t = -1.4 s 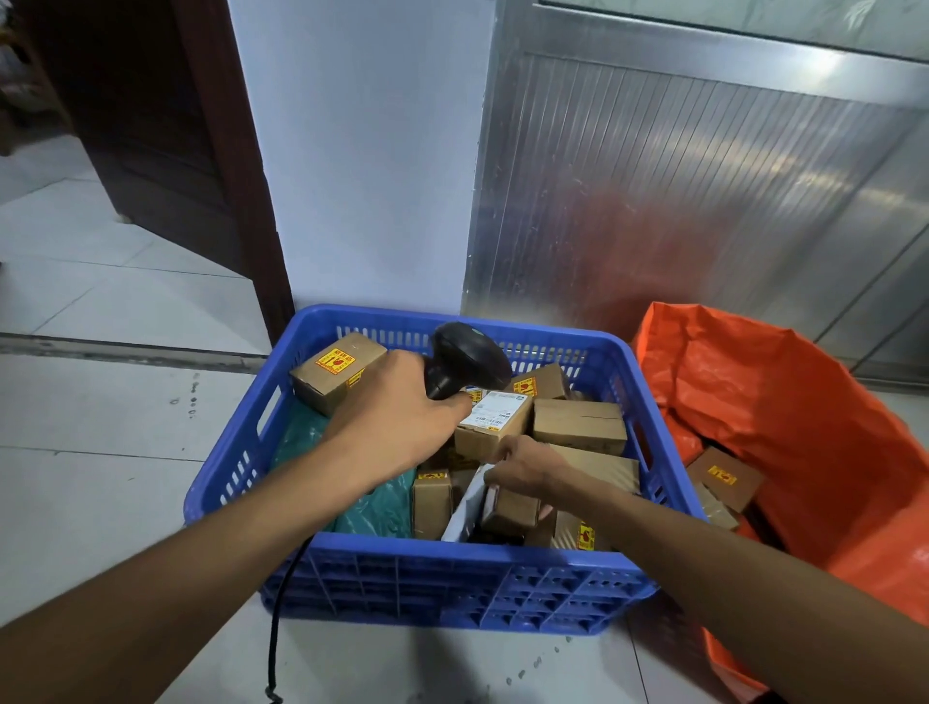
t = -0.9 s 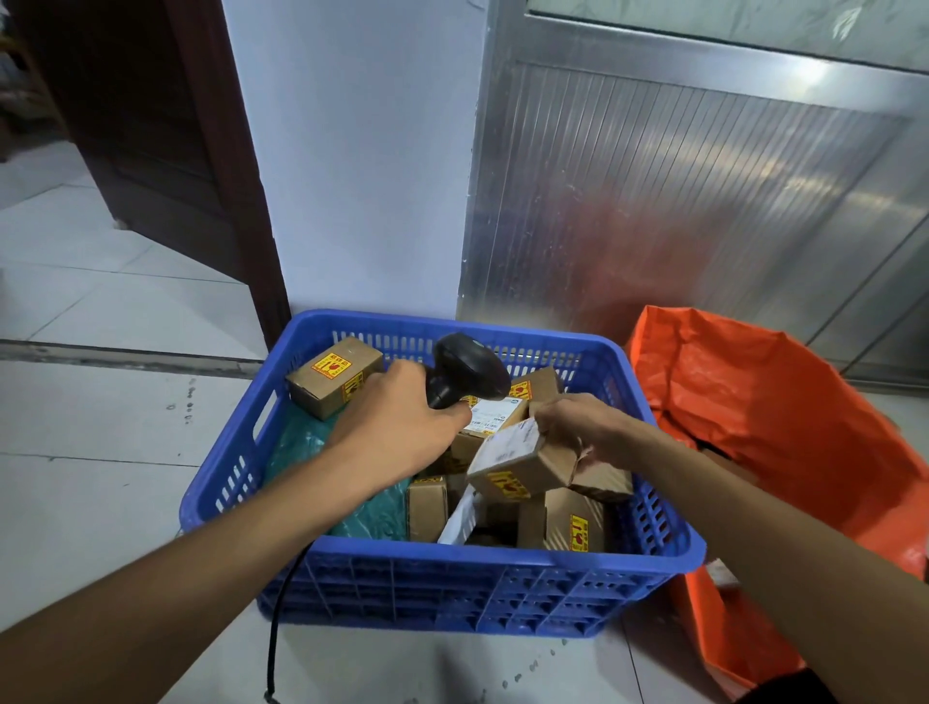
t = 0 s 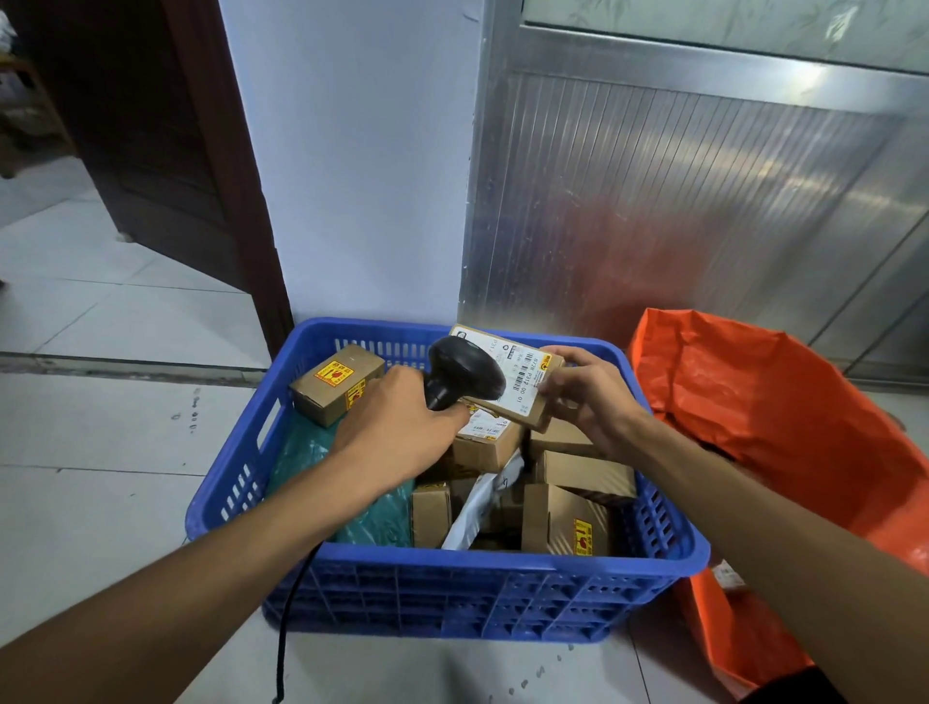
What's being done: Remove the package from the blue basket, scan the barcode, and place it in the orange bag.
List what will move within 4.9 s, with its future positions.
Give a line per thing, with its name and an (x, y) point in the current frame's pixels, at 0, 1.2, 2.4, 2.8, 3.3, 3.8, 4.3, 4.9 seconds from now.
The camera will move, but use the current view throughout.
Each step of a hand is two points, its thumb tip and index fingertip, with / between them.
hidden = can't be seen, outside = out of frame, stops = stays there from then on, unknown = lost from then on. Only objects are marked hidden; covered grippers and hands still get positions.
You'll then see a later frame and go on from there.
black handheld barcode scanner: (462, 370) (460, 370) (465, 376) (465, 379) (472, 384) (487, 389) stops
small cardboard box with white label: (511, 376) (514, 377) (662, 379) (717, 404) (751, 482) (749, 527) (747, 573) (747, 573)
left hand: (465, 401)/(443, 418) (462, 402)/(441, 417) (469, 407)/(449, 420) (469, 412)/(448, 425) (478, 414)/(458, 429) (490, 420)/(467, 434) (491, 421)/(467, 440) (485, 416)/(464, 426)
right hand: (543, 395)/(533, 362) (548, 395)/(539, 363) (684, 392)/(694, 380) (726, 416)/(740, 412) (767, 467)/(775, 477) (774, 509)/(775, 513) (726, 490)/(733, 487) (633, 438)/(627, 420)

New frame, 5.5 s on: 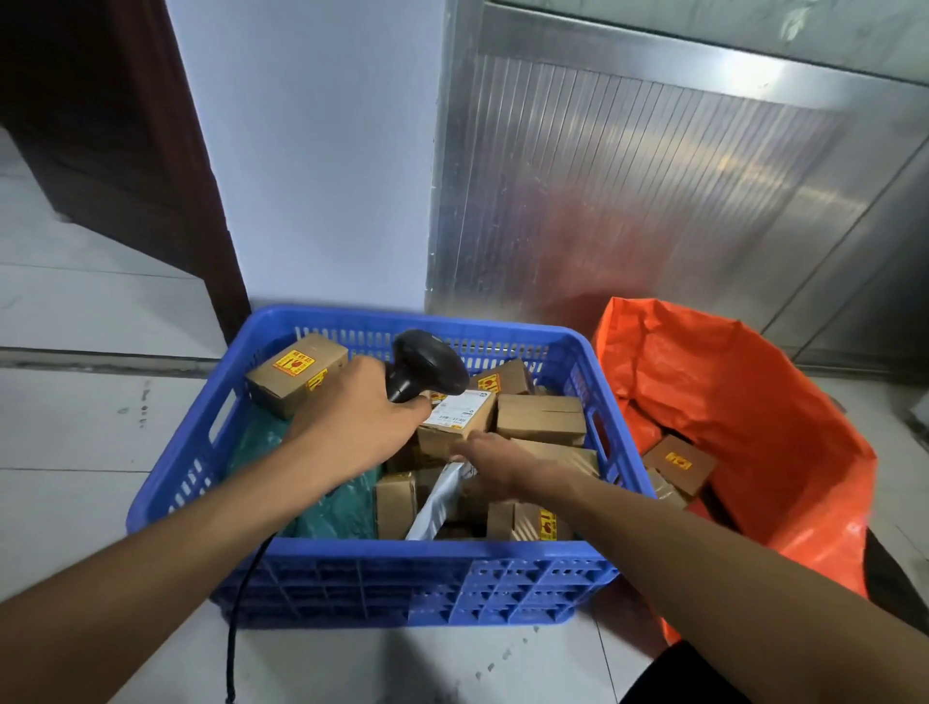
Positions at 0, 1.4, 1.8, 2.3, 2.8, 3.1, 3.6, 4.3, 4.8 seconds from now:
black handheld barcode scanner: (425, 364) (396, 353) (405, 360) (409, 363) (408, 363) (403, 360) (401, 357) (403, 366) (404, 366)
small cardboard box with label and yellow stickers: (396, 504) (410, 463) (433, 448) (463, 419) (462, 409) (454, 384) (448, 383) (448, 374) (464, 366)
left hand: (428, 397)/(401, 408) (402, 384)/(378, 388) (409, 391)/(382, 400) (409, 395)/(384, 405) (409, 395)/(385, 399) (406, 392)/(375, 408) (402, 389)/(381, 388) (411, 397)/(378, 408) (407, 396)/(379, 407)
right hand: (461, 482)/(450, 450) (432, 497)/(423, 442) (455, 476)/(465, 403) (488, 393)/(487, 422) (485, 380)/(479, 413) (476, 372)/(463, 398) (469, 368)/(450, 400) (472, 367)/(453, 398) (495, 358)/(468, 384)

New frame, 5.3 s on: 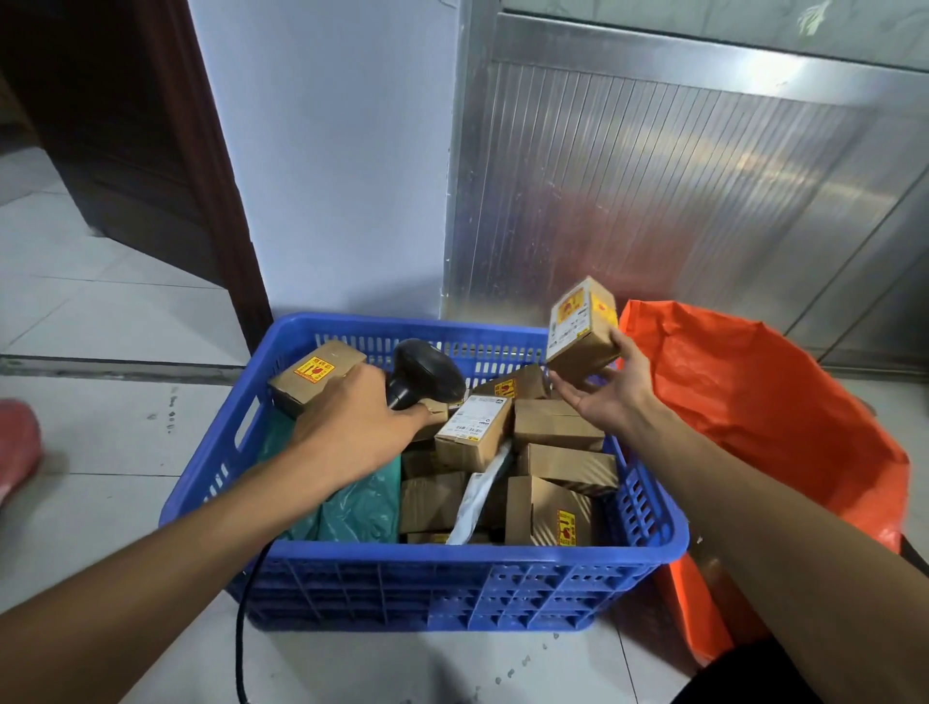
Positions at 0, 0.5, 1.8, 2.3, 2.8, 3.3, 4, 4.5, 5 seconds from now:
black handheld barcode scanner: (424, 373) (428, 376) (454, 394) (453, 390) (435, 382) (430, 380) (424, 373) stops
small cardboard box with label and yellow stickers: (582, 331) (732, 393) (718, 488) (721, 489) (725, 492) (725, 492) (725, 492) hidden hidden
white plastic mailer: (476, 496) (476, 496) (476, 496) (476, 496) (476, 496) (481, 490) (506, 396) (542, 394) (537, 401)
left hand: (430, 404)/(400, 411) (431, 408)/(405, 412) (457, 418)/(429, 431) (458, 416)/(427, 431) (441, 408)/(412, 417) (433, 402)/(401, 414) (426, 399)/(398, 405) (432, 396)/(404, 407) (423, 398)/(399, 409)
right hand: (600, 329)/(574, 353) (729, 378)/(716, 398) (717, 445)/(738, 463) (557, 430)/(555, 411) (492, 525)/(451, 487) (479, 520)/(472, 509) (522, 388)/(523, 393) (557, 371)/(564, 365) (537, 352)/(546, 356)

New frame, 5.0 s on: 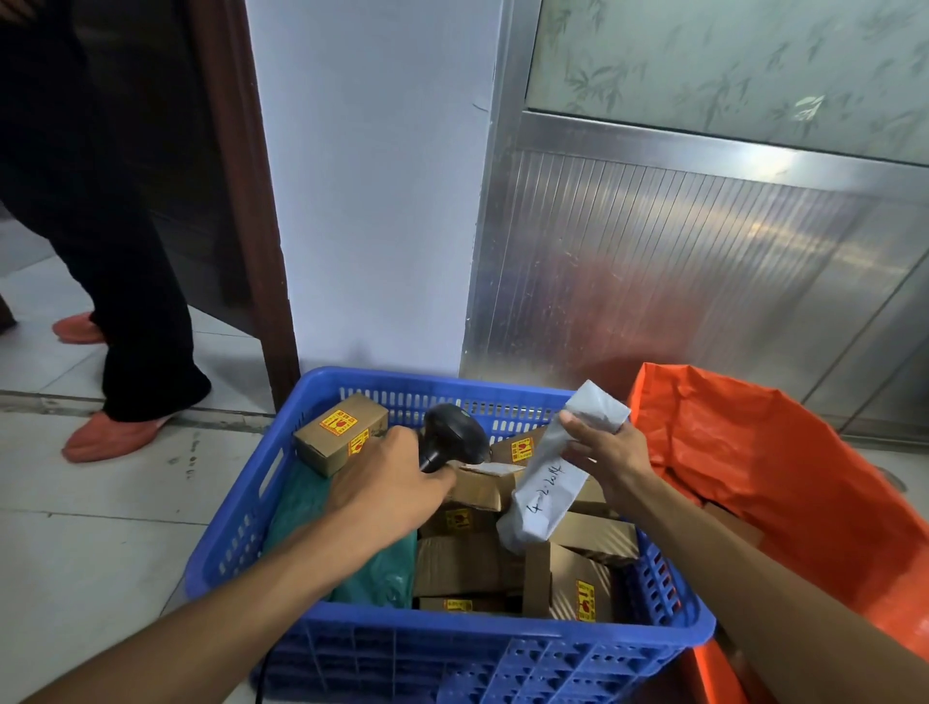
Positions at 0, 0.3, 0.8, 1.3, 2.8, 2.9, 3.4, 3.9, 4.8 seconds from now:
black handheld barcode scanner: (451, 437) (451, 437) (452, 436) (450, 435) (450, 428) (450, 427) (447, 429) (436, 421) (422, 408)
white plastic mailer: (559, 467) (579, 457) (592, 413) (560, 469) (508, 477) (506, 478) (505, 475) (505, 466) (501, 448)
left hand: (452, 461)/(430, 473) (454, 462)/(429, 474) (453, 462)/(426, 470) (450, 461)/(424, 471) (450, 462)/(432, 473) (447, 460)/(433, 471) (443, 460)/(432, 476) (443, 454)/(437, 470) (437, 439)/(432, 454)
right hand: (558, 417)/(566, 421) (584, 394)/(622, 399) (640, 394)/(645, 388) (596, 474)/(615, 471) (564, 468)/(563, 460) (557, 466)/(557, 459) (553, 465)/(553, 456) (551, 463)/(551, 452) (536, 455)/(539, 440)

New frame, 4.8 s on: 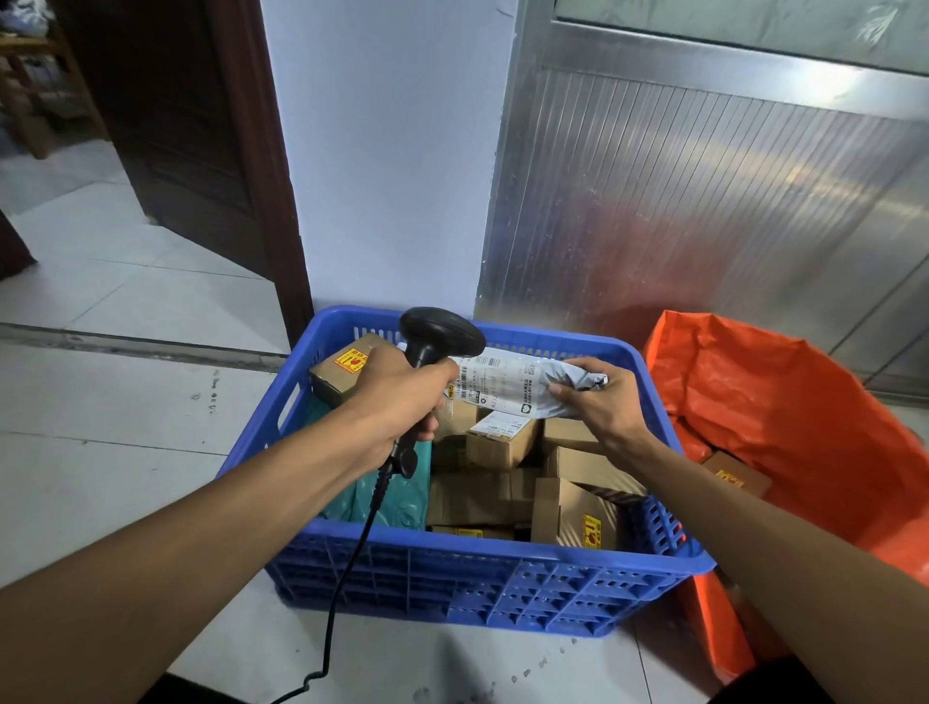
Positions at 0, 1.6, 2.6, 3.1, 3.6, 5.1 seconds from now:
white plastic mailer: (515, 383) (765, 486) (711, 478) stops
flat wide cardboard box with yellow sticker: (576, 517) (576, 517) (576, 517) (577, 522) (572, 525) (507, 431)
right hand: (550, 392)/(554, 376) (796, 465)/(774, 489) (544, 468)/(536, 429) (538, 499)/(524, 476) (562, 526)/(527, 502) (528, 416)/(543, 403)

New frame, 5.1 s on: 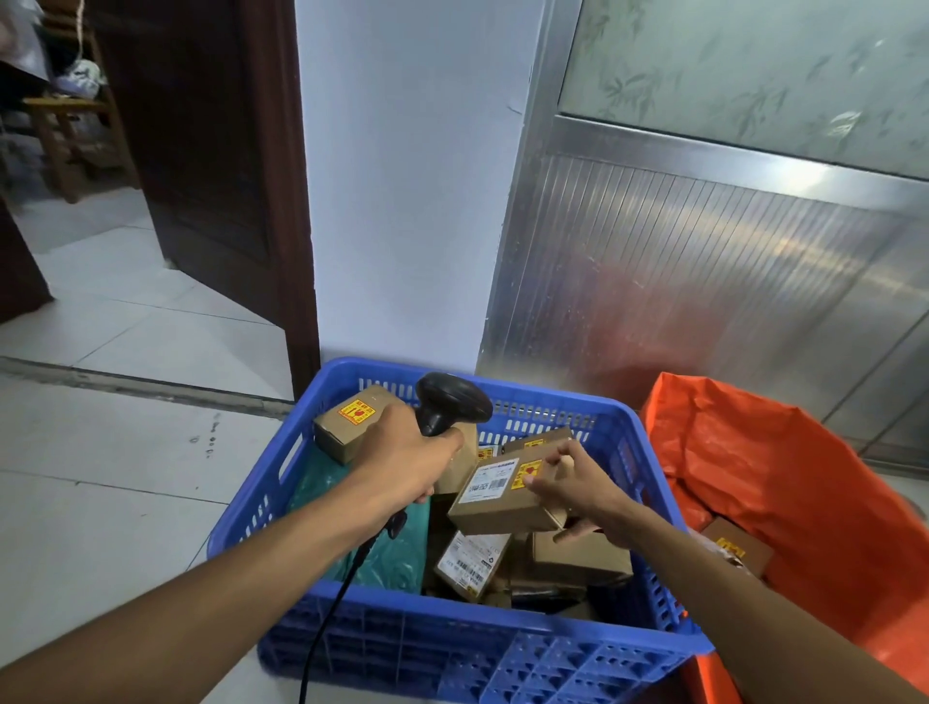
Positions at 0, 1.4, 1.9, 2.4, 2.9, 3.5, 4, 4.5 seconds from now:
flat wide cardboard box with yellow sticker: (509, 494) (511, 427) (540, 423) (626, 413) (739, 467) (729, 541) (717, 525) (705, 508)
right hand: (529, 478)/(544, 465) (539, 455)/(561, 430) (565, 450)/(590, 431) (642, 443)/(683, 421) (741, 481)/(801, 493) (763, 545)/(808, 559) (692, 499)/(705, 462) (587, 596)/(569, 552)

